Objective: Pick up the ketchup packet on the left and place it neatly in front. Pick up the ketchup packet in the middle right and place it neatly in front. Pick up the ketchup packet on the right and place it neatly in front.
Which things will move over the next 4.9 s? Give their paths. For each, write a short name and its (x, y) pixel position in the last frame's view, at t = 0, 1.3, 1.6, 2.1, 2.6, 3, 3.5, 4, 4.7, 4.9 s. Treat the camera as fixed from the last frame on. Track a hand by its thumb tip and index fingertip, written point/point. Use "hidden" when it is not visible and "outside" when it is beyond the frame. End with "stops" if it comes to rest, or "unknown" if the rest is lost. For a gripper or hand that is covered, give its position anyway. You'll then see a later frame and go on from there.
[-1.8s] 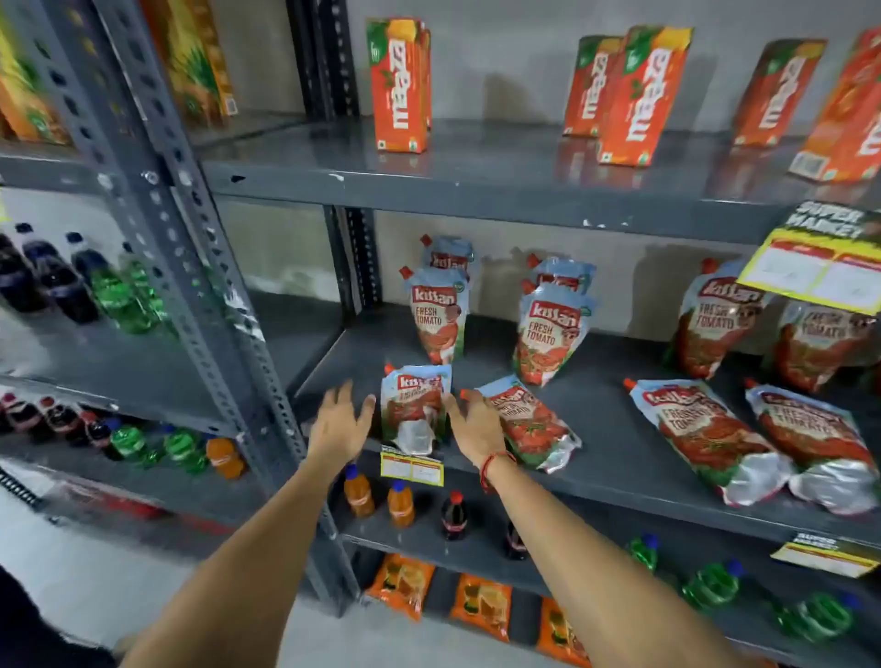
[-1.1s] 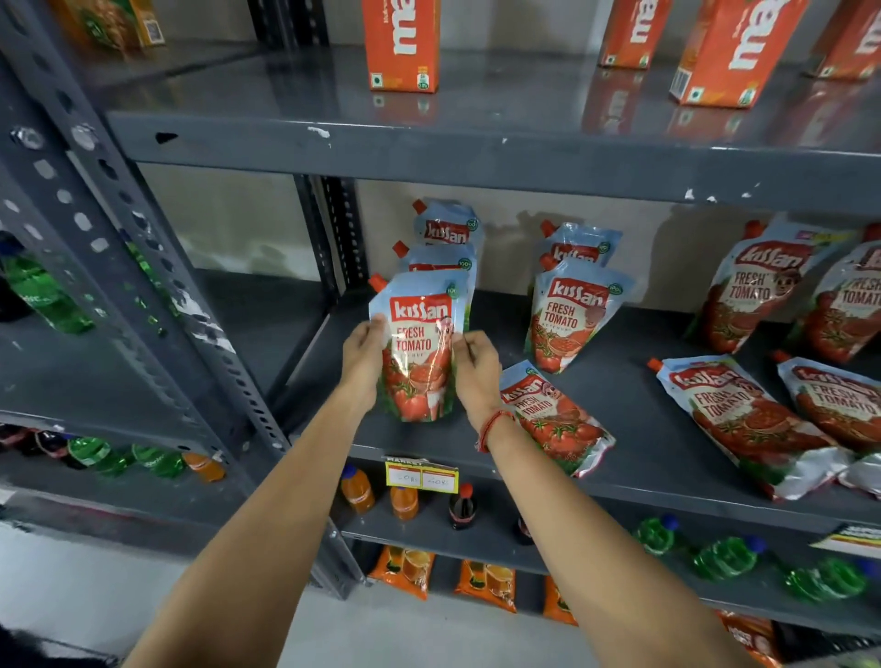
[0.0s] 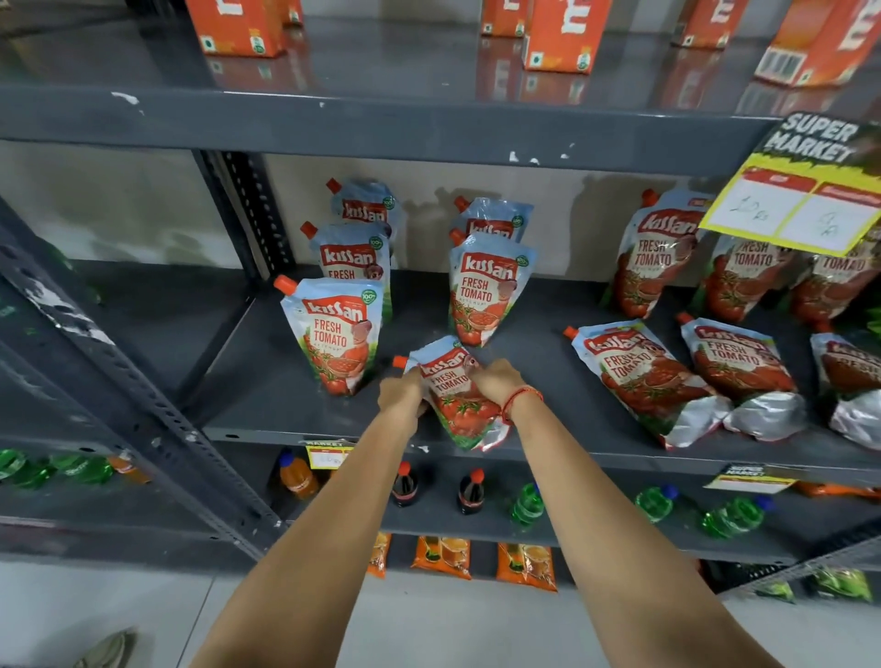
Kissan ketchup pouch: (458, 393) (428, 340) stops
large Kissan ketchup pouch: (647, 379) (628, 374) (637, 375) (638, 365) (652, 321) stops
large Kissan ketchup pouch: (745, 375) (745, 375) (745, 375) (745, 375) (745, 375) (745, 375) (736, 377) (707, 373) (768, 332) (770, 332)
left hand: (420, 368)/(415, 381) (578, 348)/(573, 355) (610, 362)/(595, 369) (588, 351)/(611, 355) (599, 294)/(600, 299) (591, 309)/(589, 308) (735, 350)/(709, 358) (707, 367)/(697, 369) (764, 303)/(753, 302) (766, 299)/(757, 302)
right hand: (466, 364)/(474, 375) (649, 342)/(655, 341) (662, 355)/(670, 367) (676, 343)/(677, 356) (714, 274)/(712, 276) (712, 288)/(702, 291) (811, 351)/(817, 366) (788, 337)/(776, 356) (840, 314)/(824, 312) (843, 313)/(834, 308)

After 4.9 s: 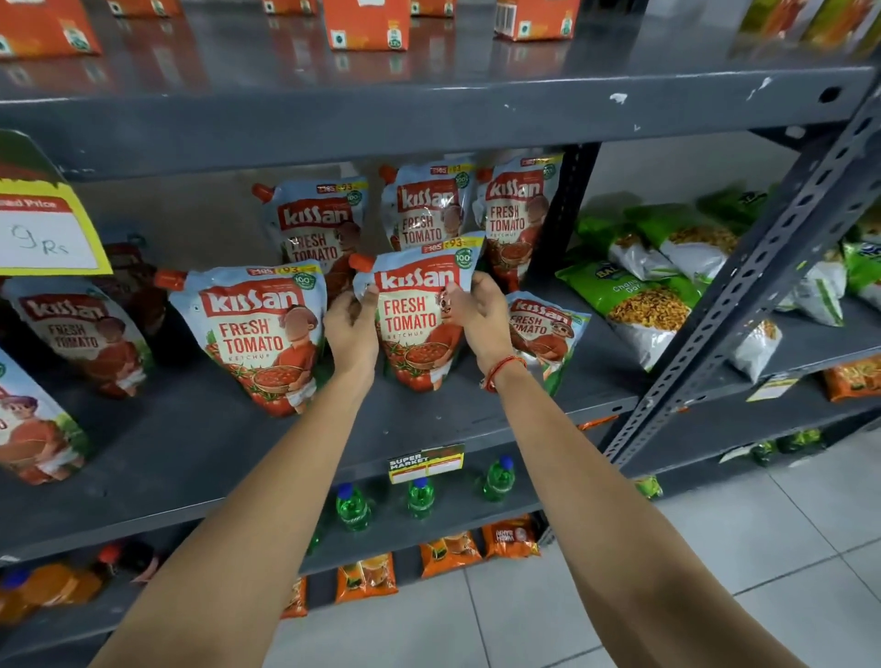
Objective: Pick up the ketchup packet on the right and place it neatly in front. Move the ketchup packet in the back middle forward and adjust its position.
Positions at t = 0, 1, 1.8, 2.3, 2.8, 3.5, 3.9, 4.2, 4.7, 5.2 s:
large Kissan ketchup pouch: (418, 313) (423, 308) (423, 308) (423, 308) (423, 308) (423, 308) (423, 308) (423, 308) (421, 313) (474, 329)
large Kissan ketchup pouch: (542, 339) (531, 343) (548, 290) (566, 296) (572, 298) (589, 311) (595, 309) stops
left hand: (374, 286)/(376, 289) (510, 318)/(505, 327) (528, 293)/(517, 286) (562, 341)/(532, 316) (570, 359)/(538, 337) (587, 378)/(552, 349) (563, 388)/(553, 363) (469, 386)/(475, 378) (420, 379)/(396, 341) (470, 399)/(445, 365)
right hand: (449, 285)/(452, 280) (571, 330)/(569, 330) (597, 274)/(592, 267) (605, 284)/(598, 285) (601, 308)/(583, 316) (622, 327)/(605, 331) (597, 360)/(613, 359) (540, 370)/(550, 361) (418, 357)/(442, 330) (471, 373)/(490, 349)

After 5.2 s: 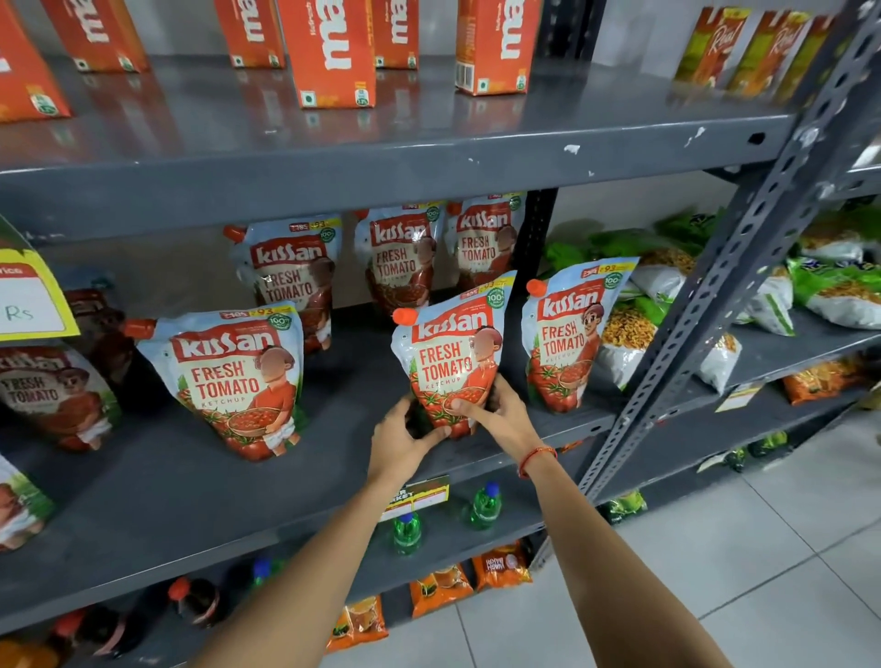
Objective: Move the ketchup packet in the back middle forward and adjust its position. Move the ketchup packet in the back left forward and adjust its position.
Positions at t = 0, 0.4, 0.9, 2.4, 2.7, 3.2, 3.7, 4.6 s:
Kissan ketchup pouch: (16, 507) (16, 507) (16, 507) (16, 507) (16, 507) (16, 507) (16, 507) (36, 466)
large Kissan ketchup pouch: (230, 381) (230, 381) (230, 381) (321, 396) (328, 402) (337, 396) (359, 400) (359, 400)
large Kissan ketchup pouch: (452, 358) (462, 359) (470, 365) stops
left hand: (452, 427)/(425, 395) (449, 436)/(427, 393) (414, 443)/(398, 408) (327, 472)/(292, 435) (331, 482)/(298, 445) (335, 475)/(302, 439) (82, 510)/(72, 501) (28, 540)/(20, 491)
right hand: (451, 401)/(468, 375) (461, 403)/(478, 379) (469, 411)/(497, 394) (323, 443)/(338, 410) (326, 456)/(353, 414) (332, 453)/(356, 419) (203, 483)/(212, 477) (34, 525)/(71, 485)

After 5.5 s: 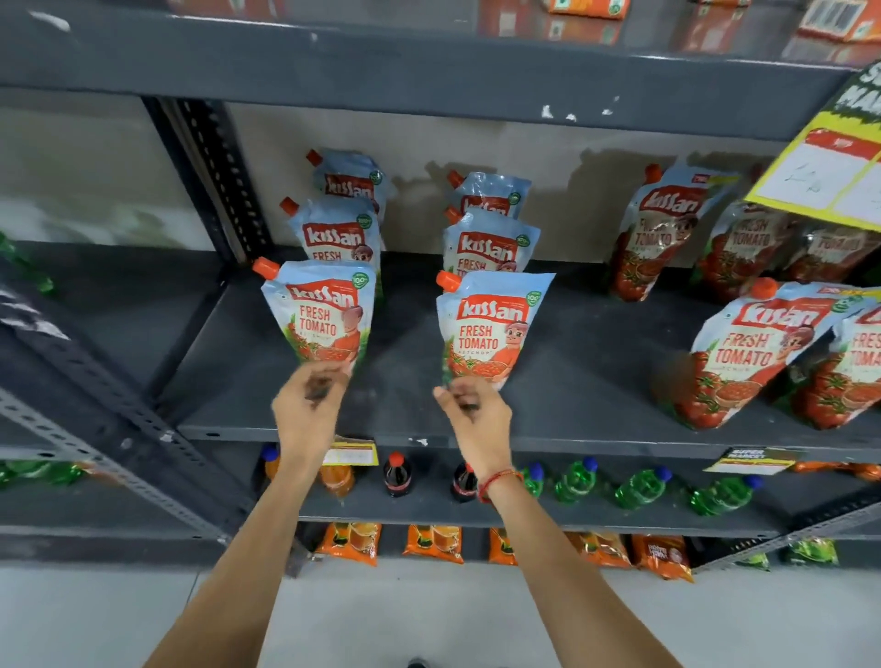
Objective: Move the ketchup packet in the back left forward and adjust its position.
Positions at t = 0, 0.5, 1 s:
left hand: (347, 371)/(341, 365) (302, 342)/(311, 335) (307, 353)/(310, 341)
right hand: (436, 387)/(446, 390) (331, 374)/(350, 341) (334, 379)/(355, 348)

